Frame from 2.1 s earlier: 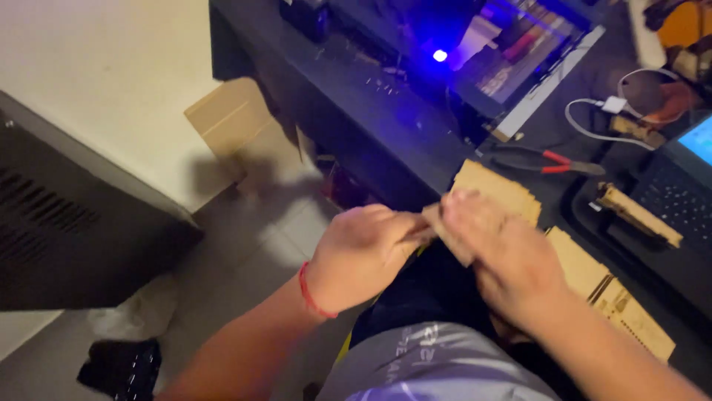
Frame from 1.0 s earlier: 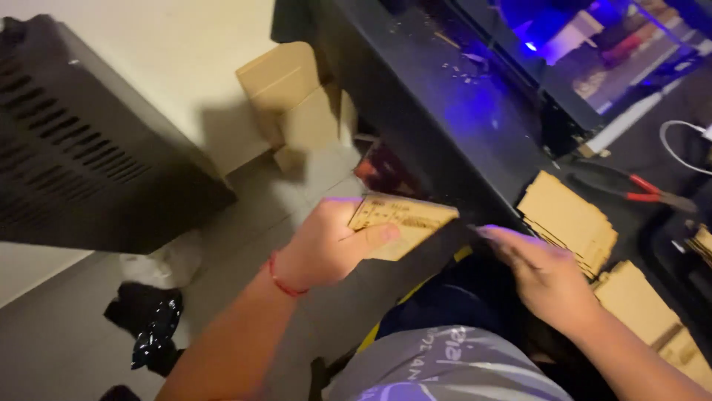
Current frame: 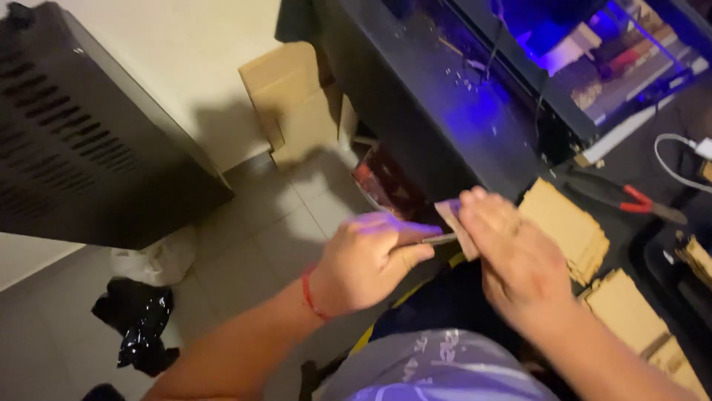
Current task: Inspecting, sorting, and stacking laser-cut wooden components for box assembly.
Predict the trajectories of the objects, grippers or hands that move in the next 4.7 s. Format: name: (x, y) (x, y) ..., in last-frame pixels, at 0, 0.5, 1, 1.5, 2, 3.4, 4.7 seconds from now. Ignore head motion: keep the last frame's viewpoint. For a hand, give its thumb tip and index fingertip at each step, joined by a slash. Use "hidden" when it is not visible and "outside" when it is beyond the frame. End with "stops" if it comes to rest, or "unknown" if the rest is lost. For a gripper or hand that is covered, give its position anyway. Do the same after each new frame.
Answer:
reddish-brown sandpaper piece: (457, 228) (442, 208) (514, 267) (534, 299) (569, 357) hidden outside
engraved wooden panel: (434, 239) (421, 236) (389, 281) (518, 299) (586, 289) outside (680, 387)
stack of engraved wooden panels: (674, 370) (674, 370) (674, 370) (674, 370) (674, 370) (674, 370) (680, 389)
left hand: (432, 250)/(436, 233) (418, 238)/(405, 244) (364, 312)/(407, 289) (498, 307)/(520, 295) (566, 298)/(564, 310) outside outside/(642, 346)
right hand: (475, 241)/(461, 211) (489, 244)/(452, 215) (528, 298)/(515, 249) (559, 380)/(582, 281) (543, 331)/(576, 262) outside outside

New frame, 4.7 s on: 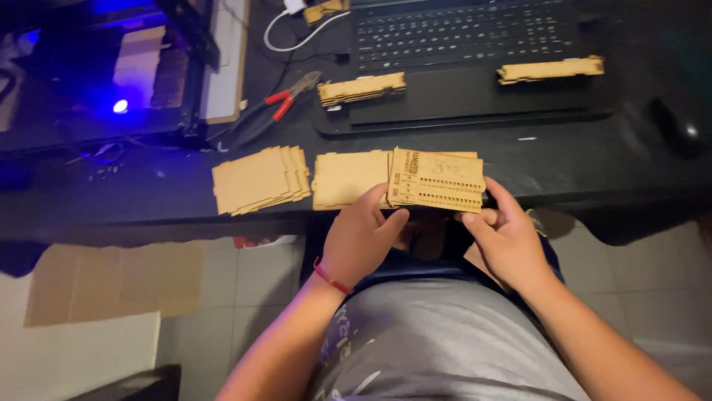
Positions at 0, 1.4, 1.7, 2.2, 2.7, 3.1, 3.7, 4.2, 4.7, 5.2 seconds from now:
reddish-brown sandpaper piece: (481, 262) (578, 280) (581, 279) (477, 262) (482, 268) (469, 270) (583, 289) (537, 284) (525, 281) (500, 278)
engraved wooden panel: (437, 180) (518, 172) (518, 172) (518, 172) (518, 172) (518, 172) (518, 172) hidden hidden hidden
stack of engraved wooden panels: (434, 185) (514, 171) stops
plain wooden panel: (352, 178) (355, 190) (259, 161) (242, 183) stops
engraved wooden panel: hidden hidden (355, 187) (355, 187) (369, 180) (426, 188) (499, 218) (501, 175) stops
left hand: (414, 213)/(391, 187) (350, 228)/(358, 159) (263, 203)/(249, 133) (313, 228)/(306, 167) (358, 219)/(364, 150) (428, 221)/(405, 151) (466, 231)/(461, 235) (479, 221)/(484, 210) (313, 232)/(315, 160) (318, 216)/(327, 147)
right hand: (469, 217)/(485, 179) (609, 233)/(601, 206) (617, 220)/(600, 200) (445, 218)/(431, 216) (446, 221)/(431, 212) (452, 225)/(450, 231) (578, 243)/(568, 232) (517, 239)/(503, 233) (510, 233)/(501, 223) (471, 233)/(460, 223)

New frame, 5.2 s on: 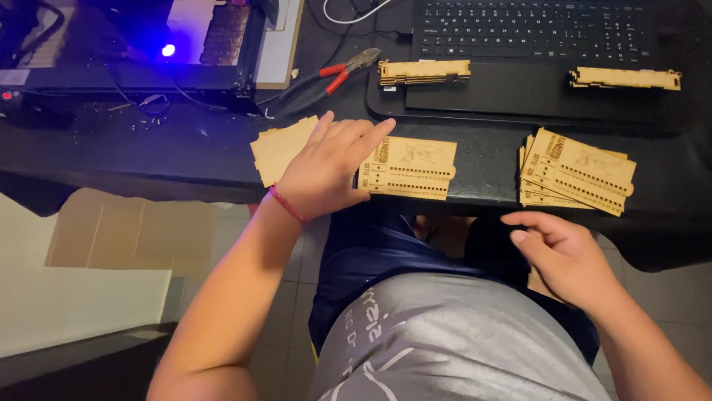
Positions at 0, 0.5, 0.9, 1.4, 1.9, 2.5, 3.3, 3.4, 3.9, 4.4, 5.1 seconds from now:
reddish-brown sandpaper piece: (541, 285) (551, 267) (619, 262) (606, 259) (592, 257) (544, 278) (498, 199) (491, 204) (480, 214) (460, 214) (462, 217)
stack of engraved wooden panels: (574, 175) (574, 175) (574, 175) (574, 175) (545, 171) (493, 179) (456, 144) (450, 147) (448, 157) (446, 154) (440, 152)
small bunch of engraved wooden panels: (408, 167) (495, 179) (584, 173) (575, 169) hidden hidden hidden hidden hidden hidden hidden
plain wooden panel: hidden (411, 175) (401, 168) (312, 135) (298, 151) stops
left hand: (363, 195)/(389, 126) (410, 233)/(432, 126) (389, 214)/(401, 149) (324, 184)/(318, 111) (409, 197)/(410, 145) (460, 215)/(479, 172) (409, 153)/(409, 95) (404, 155)/(408, 98) (407, 165)/(412, 114) (409, 169)/(413, 120) (399, 170)/(405, 120)
right hand: (517, 235)/(505, 224) (548, 209)/(536, 220) (630, 206)/(617, 221) (623, 205)/(618, 209) (568, 201)/(585, 174) (525, 211)/(503, 222) (479, 166)/(490, 155) (474, 169)/(485, 159) (469, 179)/(491, 137) (465, 173)/(486, 137) (465, 178)/(482, 138)

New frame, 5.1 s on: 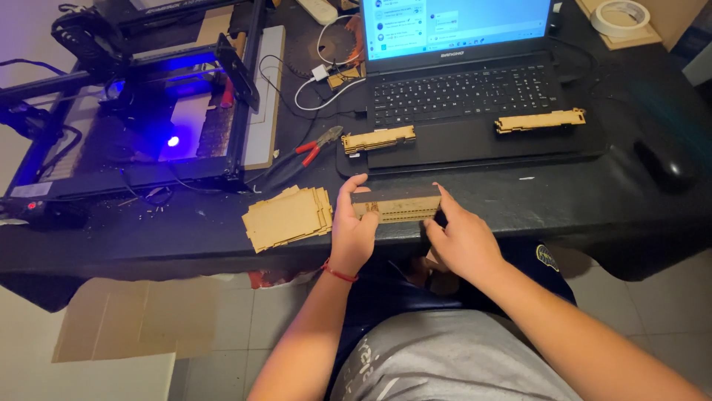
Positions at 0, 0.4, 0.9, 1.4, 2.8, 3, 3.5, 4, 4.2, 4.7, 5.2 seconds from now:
reddish-brown sandpaper piece: (434, 256) (450, 266) (472, 281) (478, 283) (523, 194) stops
stack of engraved wooden panels: (396, 205) (394, 212) (399, 230) (419, 237) (394, 203) (394, 202) (393, 206) (391, 206) (391, 207) (390, 206) (383, 207)
left hand: (369, 224)/(368, 182) (372, 225)/(358, 170) (371, 229)/(360, 178) (410, 273)/(441, 203) (399, 241)/(415, 177) (399, 242)/(412, 178) (394, 242)/(408, 178) (366, 236)/(393, 177) (366, 236)/(393, 178) (369, 238)/(392, 183) (402, 233)/(403, 198)
right hand: (429, 222)/(437, 186) (426, 228)/(435, 189) (441, 233)/(426, 220) (443, 241)/(429, 233) (451, 209)/(447, 182) (438, 225)/(427, 191) (437, 225)/(426, 193) (431, 232)/(423, 183) (420, 243)/(408, 179) (414, 238)/(403, 175) (415, 239)/(405, 191)

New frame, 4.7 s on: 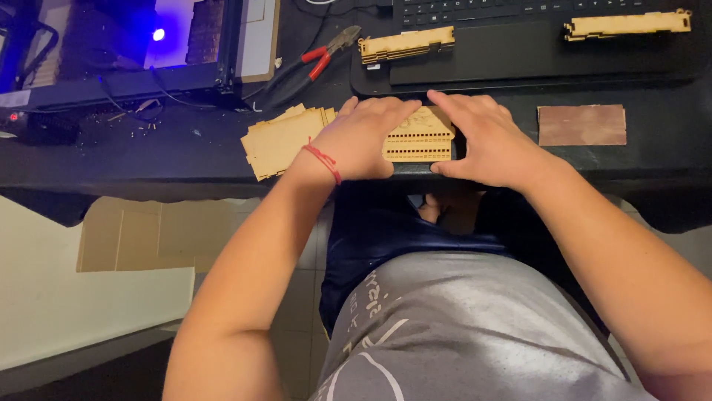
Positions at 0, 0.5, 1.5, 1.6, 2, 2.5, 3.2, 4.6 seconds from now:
left hand: (384, 172)/(416, 106) (423, 167)/(429, 125) (388, 168)/(422, 134) (383, 170)/(419, 135) (382, 167)/(417, 136) (389, 167)/(418, 136) (378, 168)/(417, 138) (366, 170)/(361, 163)
right hand: (436, 174)/(431, 96) (437, 176)/(431, 118) (455, 167)/(437, 149) (455, 168)/(437, 150) (455, 169)/(438, 150) (457, 170)/(437, 149) (458, 170)/(438, 149) (465, 167)/(459, 117)

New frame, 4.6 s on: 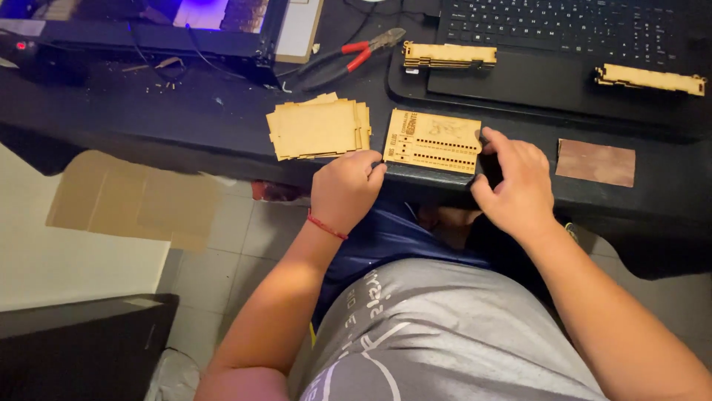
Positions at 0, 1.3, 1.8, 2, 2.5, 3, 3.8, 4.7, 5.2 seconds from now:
stack of engraved wooden panels: (433, 141) (433, 141) (433, 141) (433, 141) (433, 141) (433, 141) (434, 129) (446, 290) (452, 318)
left hand: (384, 166)/(380, 160) (383, 165)/(376, 177) (380, 163)/(373, 168) (381, 162)/(374, 167) (376, 167)/(372, 156) (359, 161)/(387, 118) (373, 165)/(386, 112) (460, 239)/(456, 233) (470, 278)/(450, 272)
right hand: (481, 181)/(485, 131) (472, 181)/(478, 142) (471, 175)/(475, 140) (471, 175)/(475, 141) (472, 176)/(475, 142) (470, 180)/(480, 137) (450, 186)/(461, 149) (505, 292)/(482, 286) (506, 261)/(500, 269)

